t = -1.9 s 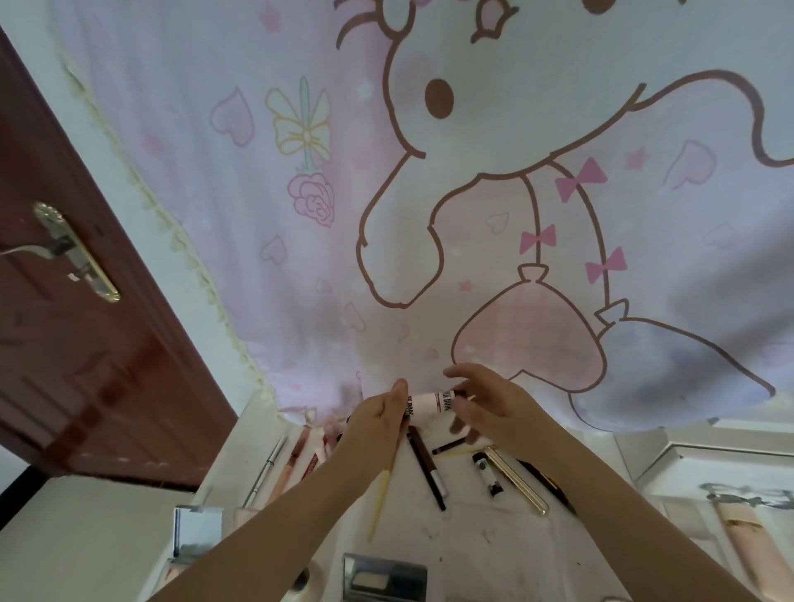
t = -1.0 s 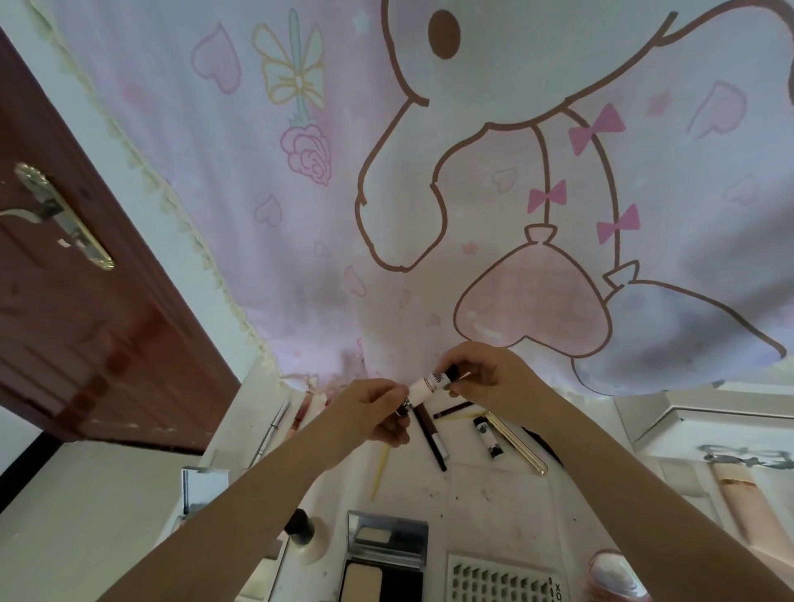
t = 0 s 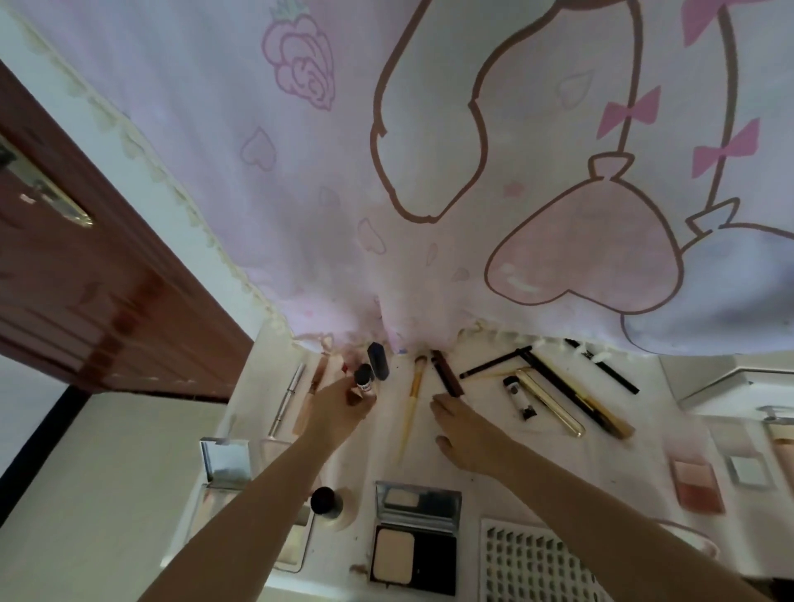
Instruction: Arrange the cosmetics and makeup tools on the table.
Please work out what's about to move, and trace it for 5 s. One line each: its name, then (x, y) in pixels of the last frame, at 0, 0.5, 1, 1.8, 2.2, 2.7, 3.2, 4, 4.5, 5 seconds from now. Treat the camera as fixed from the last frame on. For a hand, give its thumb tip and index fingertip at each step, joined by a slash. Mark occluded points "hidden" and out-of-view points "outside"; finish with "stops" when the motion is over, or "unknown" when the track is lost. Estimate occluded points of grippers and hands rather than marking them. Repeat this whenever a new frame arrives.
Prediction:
small pink bottle with black cap: (363, 381) (362, 396) (365, 399) (378, 413) stops
small pink bottle with black cap: (519, 397) (519, 397) (519, 397) (502, 394) (520, 361) (506, 326) (440, 334) (495, 357) (487, 362) (480, 361)
left hand: (371, 398)/(369, 400) (367, 406)/(360, 407) (366, 410)/(357, 404) (440, 397)/(432, 386) (490, 338)/(502, 373) (488, 307)/(497, 333) (459, 335)/(455, 349) (500, 360)/(491, 384) (486, 366)/(467, 370) (484, 364)/(463, 370)
right hand: (434, 429)/(428, 390) (439, 445)/(438, 403) (448, 442)/(439, 404) (512, 386)/(514, 383) (538, 328)/(552, 378) (530, 305)/(531, 355) (531, 324)/(525, 366) (507, 336)/(518, 353) (499, 344)/(495, 336) (491, 342)/(497, 353)

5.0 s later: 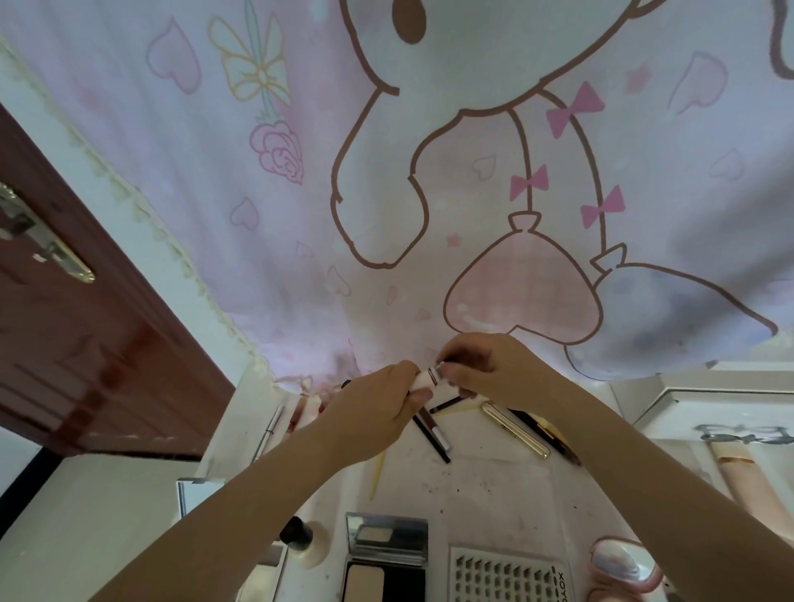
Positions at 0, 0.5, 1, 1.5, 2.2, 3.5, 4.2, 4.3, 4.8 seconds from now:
small pink bottle with black cap: (426, 380) (419, 376) (416, 400) (374, 428) (334, 444) (314, 444) stops
gold mascara tube: (516, 429) (516, 429) (516, 429) (516, 429) (516, 429) (516, 429) (479, 409) (485, 404) (465, 403)
left hand: (430, 384)/(414, 390) (414, 376)/(403, 381) (414, 399)/(413, 391) (376, 435)/(381, 447) (345, 442)/(345, 443) (359, 469)/(349, 477) (470, 423)/(454, 393) (481, 411)/(467, 399) (465, 410)/(448, 415)
right hand: (434, 363)/(437, 371) (438, 371)/(425, 358) (430, 389)/(415, 362) (462, 441)/(464, 416) (465, 452)/(469, 424) (471, 451)/(471, 424) (505, 396)/(498, 405) (504, 380)/(501, 398) (479, 366)/(476, 377)

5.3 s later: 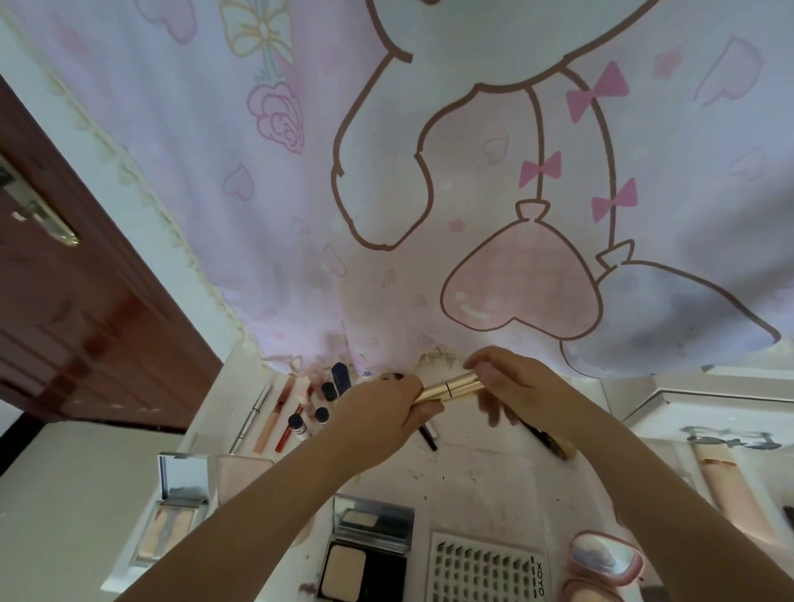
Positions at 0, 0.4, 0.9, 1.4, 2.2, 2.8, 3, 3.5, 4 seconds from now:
gold mascara tube: (447, 390) (448, 384) (444, 388) (431, 385) (425, 399) (344, 414) (350, 423) (353, 425) (363, 424)
left hand: (440, 396)/(415, 394) (440, 389)/(416, 389) (438, 394)/(412, 395) (424, 392)/(398, 398) (417, 411)/(399, 411) (350, 429)/(353, 439) (350, 435)/(342, 450) (347, 441)/(339, 448) (368, 444)/(358, 440)
right hand: (465, 368)/(462, 382) (458, 375)/(453, 365) (458, 367)/(464, 386) (459, 383)/(453, 366) (448, 394)/(437, 379) (461, 429)/(466, 409) (469, 432)/(468, 410) (472, 440)/(468, 410) (471, 441)/(468, 409)

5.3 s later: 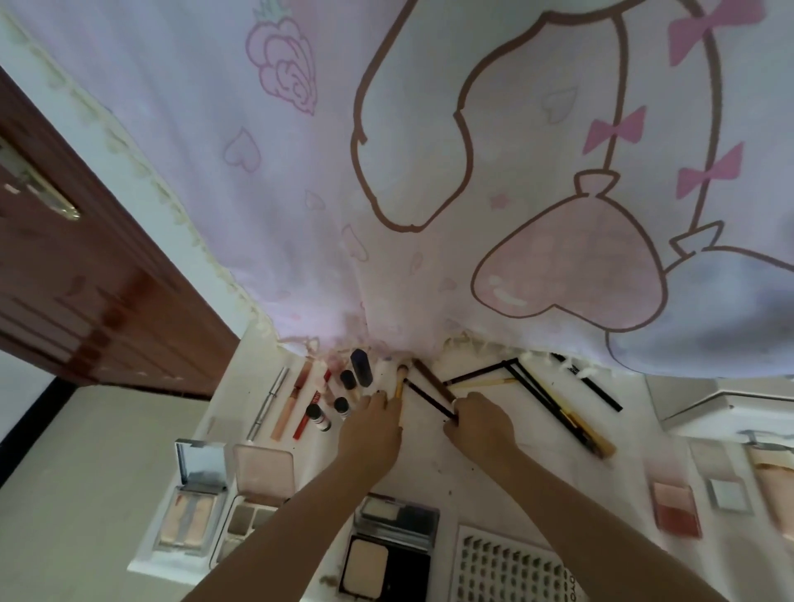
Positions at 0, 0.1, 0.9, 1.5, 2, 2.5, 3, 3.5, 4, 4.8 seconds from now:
slim black eyeliner pen: (432, 401) (451, 392) (529, 405) (447, 316) (525, 365) (494, 365) (480, 361) (486, 364) (477, 385) (413, 406)
left hand: (403, 412)/(400, 387) (420, 409)/(418, 368) (482, 381)/(469, 371) (399, 303)/(391, 307) (461, 333)/(450, 335) (446, 339)/(437, 343) (436, 341)/(427, 346) (433, 345)/(424, 349) (443, 373)/(439, 367) (411, 424)/(399, 427)
right hand: (447, 410)/(454, 409) (461, 398)/(466, 396) (529, 365)/(518, 382) (710, 300)/(699, 310) (569, 314)/(556, 323) (568, 319)/(551, 325) (555, 325)/(538, 331) (541, 328)/(525, 333) (501, 345)/(487, 341) (460, 404)/(465, 401)

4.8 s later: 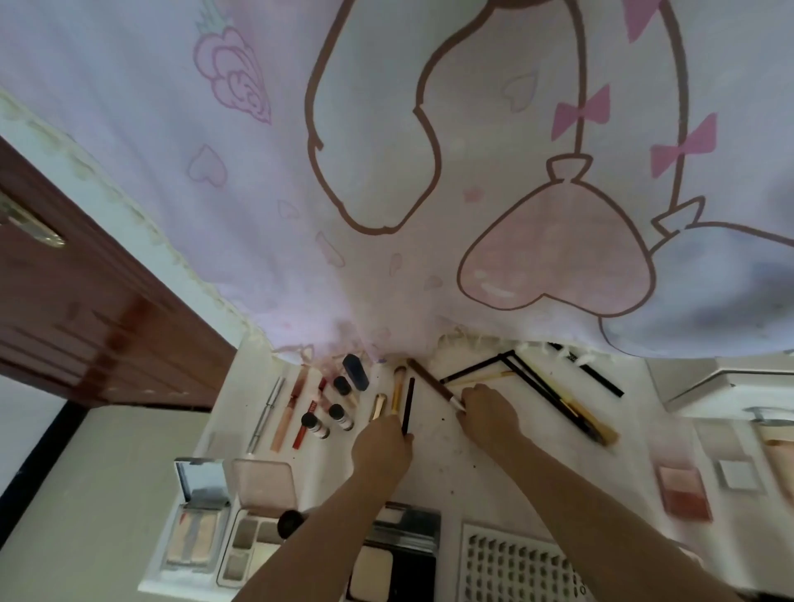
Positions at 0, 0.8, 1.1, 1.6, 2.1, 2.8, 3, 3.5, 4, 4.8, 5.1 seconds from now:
slim black eyeliner pen: (408, 407) (396, 462) (386, 507) stops
brown makeup tube with white cap: (438, 386) (484, 386) (488, 371) (466, 357) (450, 352) (449, 344) (451, 343) (450, 348) (420, 398) (412, 396) (411, 405)
long black eyebrow pencil: (552, 400) (552, 400) (552, 400) (552, 400) (552, 400) (552, 400) (552, 400) (552, 400) (552, 400) (529, 388) (515, 399)
left hand: (409, 425)/(398, 429) (479, 388)/(461, 382) (481, 373)/(459, 392) (445, 357)/(433, 355) (427, 368)/(409, 364) (421, 360)/(406, 358) (420, 361)/(406, 362) (422, 369)/(409, 372) (423, 403)/(404, 403) (435, 405)/(424, 392) (501, 401)/(485, 401)
right hand: (458, 401)/(463, 398) (505, 344)/(514, 373) (531, 318)/(513, 327) (493, 354)/(483, 353) (467, 340)/(466, 365) (464, 361)/(459, 336) (477, 356)/(470, 360) (469, 373)/(459, 328) (561, 387)/(560, 393) (549, 395)/(551, 395) (521, 392)/(514, 394)

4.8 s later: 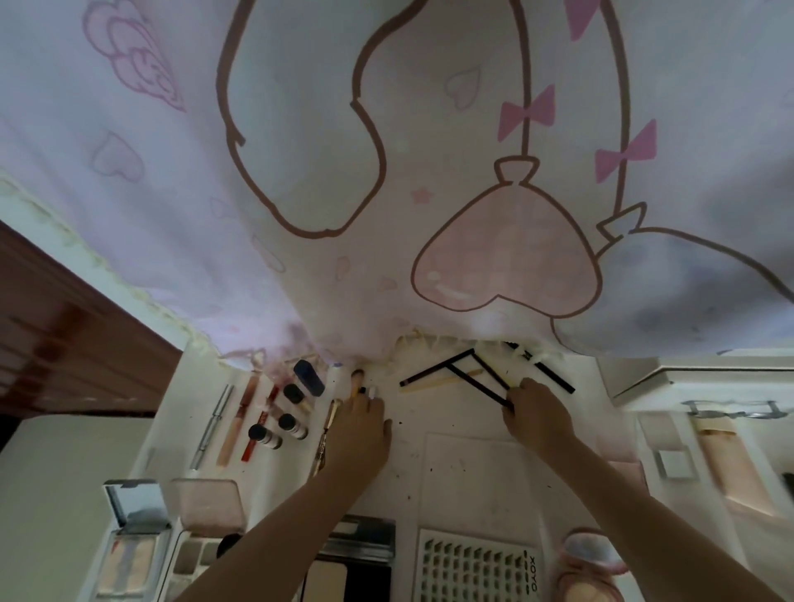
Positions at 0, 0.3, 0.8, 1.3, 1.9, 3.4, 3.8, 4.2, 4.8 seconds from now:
brown makeup tube with white cap: (372, 397) (371, 407) (369, 423) stops
long black eyebrow pencil: (485, 389) (470, 410) (423, 451) (323, 416) (392, 439) (383, 402) (366, 555) stops
black makeup pen: (437, 367) (437, 367) (437, 367) (437, 367) (437, 367) (431, 368) (439, 399) (441, 409) (389, 359)
left hand: (391, 411)/(381, 396) (453, 407)/(439, 406) (406, 409)/(373, 399) (304, 378)/(284, 409) (367, 386)/(339, 389) (372, 423)/(368, 418) (430, 400)/(412, 406) (423, 405)/(397, 399) (361, 358)/(338, 372)
right hand: (504, 395)/(507, 394) (474, 398)/(467, 399) (468, 403)/(477, 423) (545, 363)/(539, 378) (449, 376)/(439, 365) (496, 413)/(476, 388) (458, 391)/(453, 392) (460, 414)/(461, 411) (489, 361)/(488, 368)

